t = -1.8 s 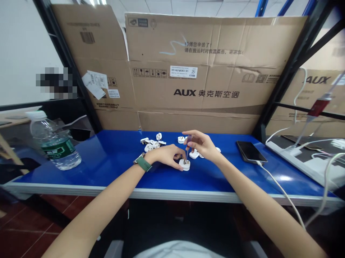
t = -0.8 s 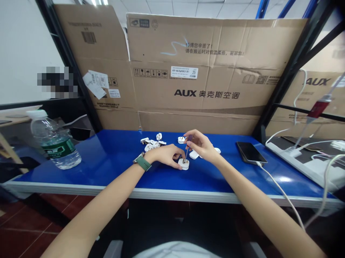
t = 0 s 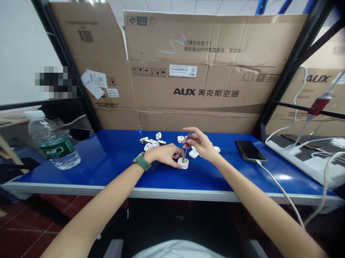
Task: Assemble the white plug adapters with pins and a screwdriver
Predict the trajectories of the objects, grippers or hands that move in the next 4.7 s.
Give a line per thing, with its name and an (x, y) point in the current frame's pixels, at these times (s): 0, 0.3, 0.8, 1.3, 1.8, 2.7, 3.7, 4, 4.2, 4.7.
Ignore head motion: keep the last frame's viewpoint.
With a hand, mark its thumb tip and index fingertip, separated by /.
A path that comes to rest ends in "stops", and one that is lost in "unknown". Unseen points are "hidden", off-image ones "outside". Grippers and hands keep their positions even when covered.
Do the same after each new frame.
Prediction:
small purple-handled screwdriver: (187, 145) (191, 142) (196, 145) hidden hidden hidden hidden (199, 148) (199, 152) hidden
white plug adapter: (183, 163) (183, 164) (187, 142) (186, 143) (185, 146) (187, 140) (181, 141) (174, 145) (170, 146) (165, 146)
white plug cover: hidden hidden hidden hidden hidden hidden (189, 138) (194, 149) (195, 154) (196, 158)
left hand: (182, 169)/(182, 162) (181, 169)/(183, 162) (186, 148)/(184, 140) (181, 155)/(177, 148) (180, 154)/(176, 149) (181, 149)/(182, 150) (185, 148)/(183, 138) (178, 148)/(176, 145) (174, 150)/(172, 146) (166, 148)/(166, 147)
right hand: (187, 140)/(183, 132) (195, 133)/(192, 127) (185, 149)/(187, 140) (187, 145)/(182, 139) (185, 147)/(180, 142) (189, 141)/(187, 137) (190, 139)/(189, 134) (190, 152)/(192, 152) (191, 160)/(193, 159) (196, 164)/(192, 159)

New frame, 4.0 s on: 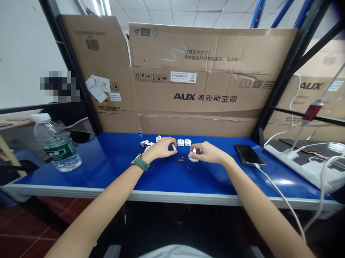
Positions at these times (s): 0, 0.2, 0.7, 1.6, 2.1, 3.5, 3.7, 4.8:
small purple-handled screwdriver: (198, 151) (198, 155) hidden hidden (195, 159) (188, 153) stops
white plug adapter: (174, 148) (171, 149) (165, 149) hidden hidden (164, 147) stops
white plug adapter: (181, 143) (181, 143) (181, 143) (177, 144) (176, 146) (185, 170) stops
white plug cover: (194, 152) (194, 157) (196, 161) (197, 152) hidden hidden hidden hidden
left hand: (178, 151)/(176, 148) (174, 153)/(172, 150) (166, 151)/(166, 150) (178, 149)/(181, 138) (174, 147)/(178, 145) (183, 180)/(189, 168) stops
right hand: (189, 155)/(191, 155) (191, 163)/(193, 162) (196, 168)/(192, 162) (197, 159)/(194, 154) (191, 170)/(188, 166) (192, 140)/(197, 148) (192, 140)/(196, 148) (189, 150)/(185, 145)

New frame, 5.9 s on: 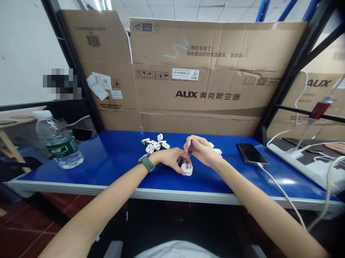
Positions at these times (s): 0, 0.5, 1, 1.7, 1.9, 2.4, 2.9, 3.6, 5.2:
white plug adapter: (187, 169) (187, 168) (187, 169) (187, 168) (187, 168) (187, 169) (186, 145) (184, 146) (185, 143)
left hand: (184, 177)/(190, 168) (185, 177)/(190, 167) (185, 176)/(191, 167) (185, 176)/(191, 166) (185, 175)/(190, 167) (184, 176)/(189, 165) (188, 152)/(188, 142) (190, 155)/(187, 143) (189, 142)/(183, 141)
right hand: (193, 140)/(190, 146) (191, 140)/(190, 144) (192, 137)/(192, 141) (187, 143)/(185, 136) (186, 142)/(186, 139) (190, 141)/(191, 138) unknown

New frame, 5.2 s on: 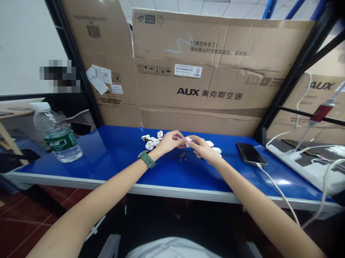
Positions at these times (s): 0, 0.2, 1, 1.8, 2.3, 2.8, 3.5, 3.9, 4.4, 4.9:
white plug adapter: (186, 140) (185, 141) (183, 142) (168, 146) (163, 142) hidden hidden hidden hidden hidden
white plug adapter: (190, 138) (190, 138) (190, 138) (190, 138) (190, 138) (188, 139) (188, 143) (186, 142) (184, 167) (186, 167)
white plug cover: hidden hidden (190, 138) (196, 151) (195, 153) (195, 153) (195, 153) (195, 153) hidden hidden
left hand: (189, 140)/(184, 139) (189, 140)/(184, 140) (186, 145)/(185, 138) (170, 148)/(171, 147) (164, 144)/(165, 141) (176, 145)/(178, 140) (183, 161)/(186, 155) (185, 152)/(177, 152) (179, 169)/(178, 159) (184, 173)/(185, 165)
right hand: (187, 140)/(185, 140) (187, 141)/(185, 140) (191, 138)/(189, 137) (195, 156)/(192, 149) (190, 146)/(187, 141) (189, 145)/(188, 140) (188, 146)/(190, 141) (185, 143)/(186, 140) (185, 173)/(182, 164) (195, 136)/(198, 145)

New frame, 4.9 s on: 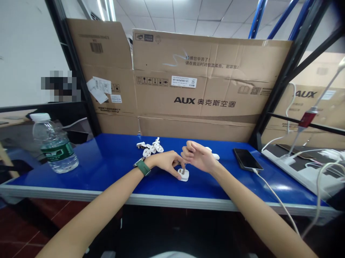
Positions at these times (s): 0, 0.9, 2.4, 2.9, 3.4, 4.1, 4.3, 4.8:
left hand: (182, 181)/(183, 172) (181, 180)/(179, 172) (182, 179)/(171, 169) (182, 180)/(174, 171) (182, 180)/(183, 172) stops
right hand: (191, 143)/(195, 152) (188, 146)/(192, 154) (189, 146)/(186, 151) (189, 145)/(185, 150) (189, 145)/(187, 150) (189, 144)/(184, 147) stops

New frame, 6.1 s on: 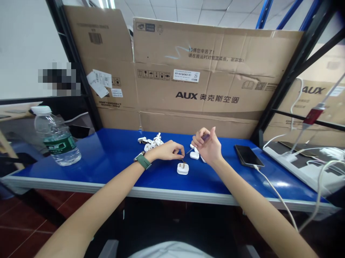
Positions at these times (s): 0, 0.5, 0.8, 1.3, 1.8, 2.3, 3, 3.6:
small purple-handled screwdriver: (204, 138) (199, 145) (196, 148) (192, 153) hidden hidden hidden hidden
white plug adapter: (183, 168) (183, 168) (183, 168) (182, 155) (186, 147) (183, 148) (179, 150) (171, 148)
white plug cover: hidden hidden hidden hidden hidden hidden (189, 142) (193, 159)
left hand: (185, 159)/(184, 158) (182, 158)/(184, 158) (179, 152)/(180, 153) (180, 142)/(181, 147) (185, 154)/(185, 145) (186, 157)/(184, 147) (182, 156)/(184, 149) (173, 150)/(175, 148)
right hand: (218, 125)/(203, 138) (198, 133)/(194, 143) (187, 175)/(187, 162) (185, 161)/(183, 154) (186, 150)/(186, 143) (184, 153)/(186, 148) (189, 145)/(186, 140) (192, 168)/(190, 160)

